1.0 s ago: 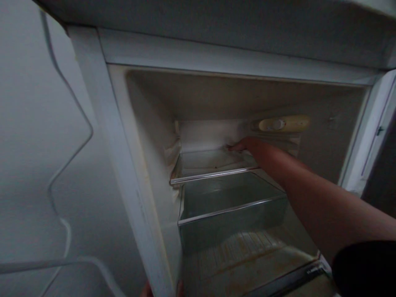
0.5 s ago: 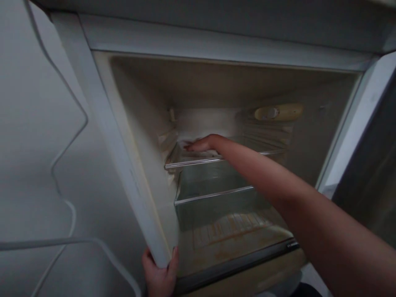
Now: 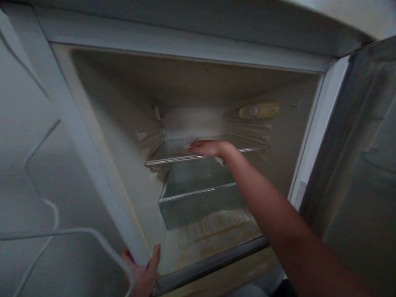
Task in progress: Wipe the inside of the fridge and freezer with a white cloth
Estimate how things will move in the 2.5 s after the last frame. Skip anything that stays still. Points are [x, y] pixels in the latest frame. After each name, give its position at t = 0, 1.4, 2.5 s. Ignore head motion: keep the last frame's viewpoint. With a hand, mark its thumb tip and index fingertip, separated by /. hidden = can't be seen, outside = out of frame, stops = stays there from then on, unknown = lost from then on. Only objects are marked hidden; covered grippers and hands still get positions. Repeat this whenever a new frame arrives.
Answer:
white cloth: [193, 146] [173, 152] [238, 151]
left hand: [157, 244]/[133, 246] [159, 244]/[138, 240] [159, 244]/[138, 239]
right hand: [187, 150]/[187, 149] [183, 162]/[181, 155] [239, 166]/[245, 148]

